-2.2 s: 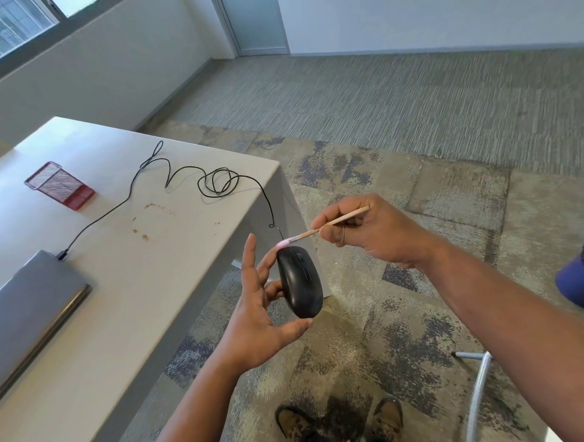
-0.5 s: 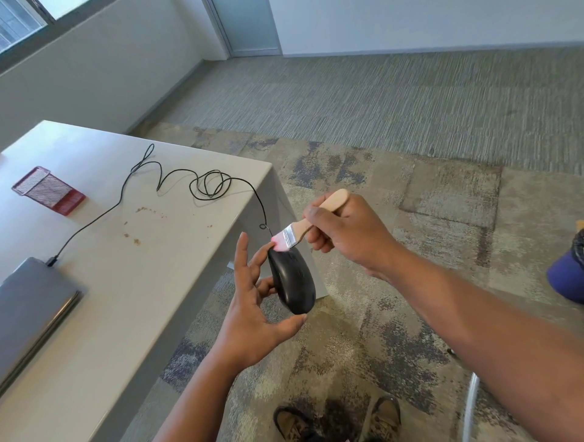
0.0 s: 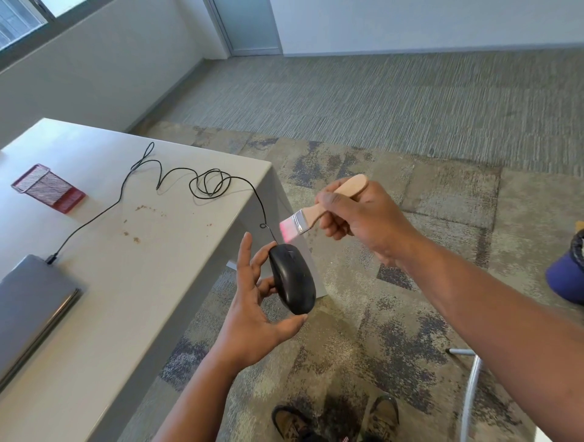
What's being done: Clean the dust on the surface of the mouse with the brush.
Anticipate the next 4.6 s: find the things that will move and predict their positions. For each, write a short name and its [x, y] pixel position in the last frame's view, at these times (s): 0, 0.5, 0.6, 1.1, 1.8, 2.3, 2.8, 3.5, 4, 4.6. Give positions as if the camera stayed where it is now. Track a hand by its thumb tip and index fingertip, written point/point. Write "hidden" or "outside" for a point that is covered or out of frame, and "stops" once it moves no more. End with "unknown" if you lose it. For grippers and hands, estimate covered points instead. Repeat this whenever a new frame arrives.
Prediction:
black wired computer mouse: [292, 279] [279, 273] [281, 275] [281, 277] [271, 278] [279, 279] [272, 278] [271, 275] [280, 278] [287, 286]
wooden brush with pink bristles: [321, 209] [321, 249] [325, 231] [317, 238] [334, 273] [307, 272] [335, 283] [335, 267] [333, 236] [331, 219]
left hand: [304, 322]/[253, 236] [299, 318]/[246, 235] [300, 319]/[251, 235] [298, 319]/[259, 241] [292, 322]/[246, 247] [296, 323]/[253, 249] [294, 322]/[247, 249] [286, 321]/[252, 248] [295, 323]/[262, 247] [301, 331]/[268, 250]
right hand: [323, 199]/[319, 209] [321, 232]/[318, 243] [326, 220]/[322, 230] [318, 231]/[315, 239] [345, 284]/[330, 276] [317, 279]/[307, 275] [346, 289]/[333, 288] [343, 268]/[327, 264] [335, 239]/[326, 231] [332, 209]/[329, 214]

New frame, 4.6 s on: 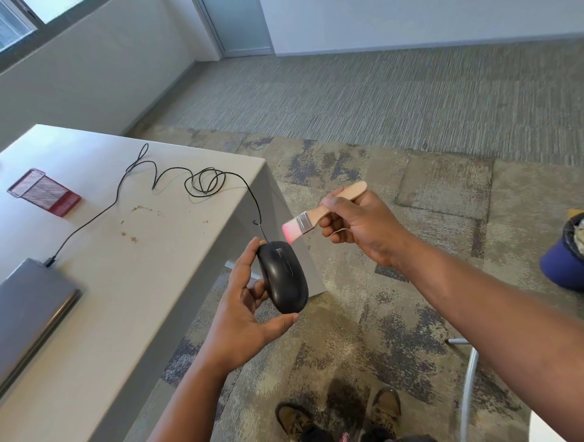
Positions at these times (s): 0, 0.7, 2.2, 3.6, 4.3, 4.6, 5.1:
wooden brush with pink bristles: [324, 211] [323, 227] [308, 228] [296, 240] [311, 233] [315, 232] [305, 219]
right hand: [324, 201]/[321, 206] [326, 214]/[324, 222] [305, 218]/[305, 229] [291, 225]/[292, 238] [308, 220]/[306, 231] [314, 220]/[312, 231] [307, 213]/[302, 219]

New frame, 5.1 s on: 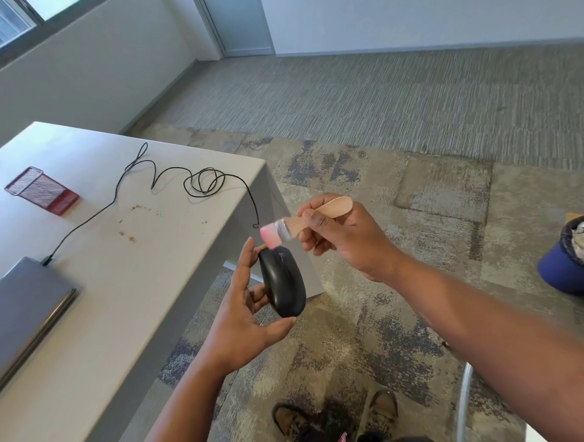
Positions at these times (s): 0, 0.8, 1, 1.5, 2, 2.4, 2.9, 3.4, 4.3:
black wired computer mouse: [283, 282] [288, 288] [285, 286] [287, 288] [284, 285] [288, 290] [287, 289] [285, 286] [274, 272]
wooden brush with pink bristles: [305, 221] [316, 233] [317, 225] [316, 238] [317, 226] [311, 236] [321, 228] [320, 229] [317, 271]
left hand: [294, 329]/[255, 244] [294, 337]/[259, 248] [291, 335]/[256, 247] [291, 333]/[259, 246] [291, 329]/[253, 243] [294, 332]/[257, 245] [293, 334]/[255, 246] [293, 332]/[253, 244] [293, 319]/[244, 235]
right hand: [307, 216]/[302, 221] [319, 223]/[312, 227] [322, 223]/[313, 225] [322, 244]/[312, 243] [318, 233]/[308, 230] [312, 243]/[302, 241] [321, 232]/[316, 233] [321, 231]/[315, 231] [321, 272]/[310, 274]

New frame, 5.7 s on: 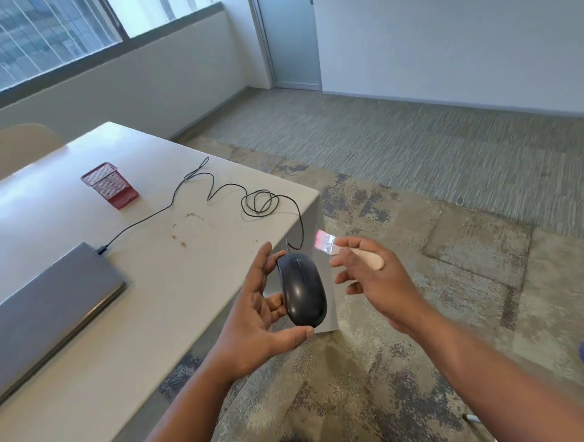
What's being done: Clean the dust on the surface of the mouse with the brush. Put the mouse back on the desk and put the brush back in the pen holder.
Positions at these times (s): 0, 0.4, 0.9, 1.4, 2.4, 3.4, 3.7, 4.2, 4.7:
black wired computer mouse: [302, 289] [277, 221] [281, 196] [277, 210] [250, 210] [269, 213] stops
wooden brush with pink bristles: [349, 252] [263, 205] [246, 176] [251, 191] [235, 178] [108, 143] [89, 139] [89, 162] [97, 175]
left hand: [309, 338]/[273, 248] [269, 259]/[209, 186] [214, 222]/[200, 168] [214, 207]/[214, 177] [208, 197]/[204, 178] [113, 207]/[72, 188] [122, 198]/[78, 184] [124, 203]/[103, 183] [123, 203]/[104, 184]
right hand: [340, 252]/[335, 245] [226, 248]/[254, 206] [236, 218]/[241, 183] [243, 222]/[245, 196] [217, 209]/[231, 184] [95, 148]/[104, 154] [86, 138]/[85, 144] [85, 163]/[95, 166] [96, 175]/[101, 174]

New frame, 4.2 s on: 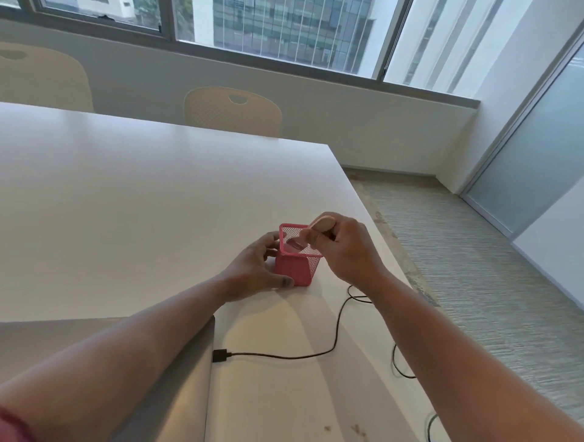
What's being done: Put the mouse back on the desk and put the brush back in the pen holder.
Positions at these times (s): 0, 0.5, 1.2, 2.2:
wooden brush with pink bristles: [310, 234] [299, 247] [297, 247] [305, 261]
right hand: [304, 230]/[310, 240] [298, 244]/[304, 247] [295, 250]/[298, 244] [296, 280]/[306, 220]

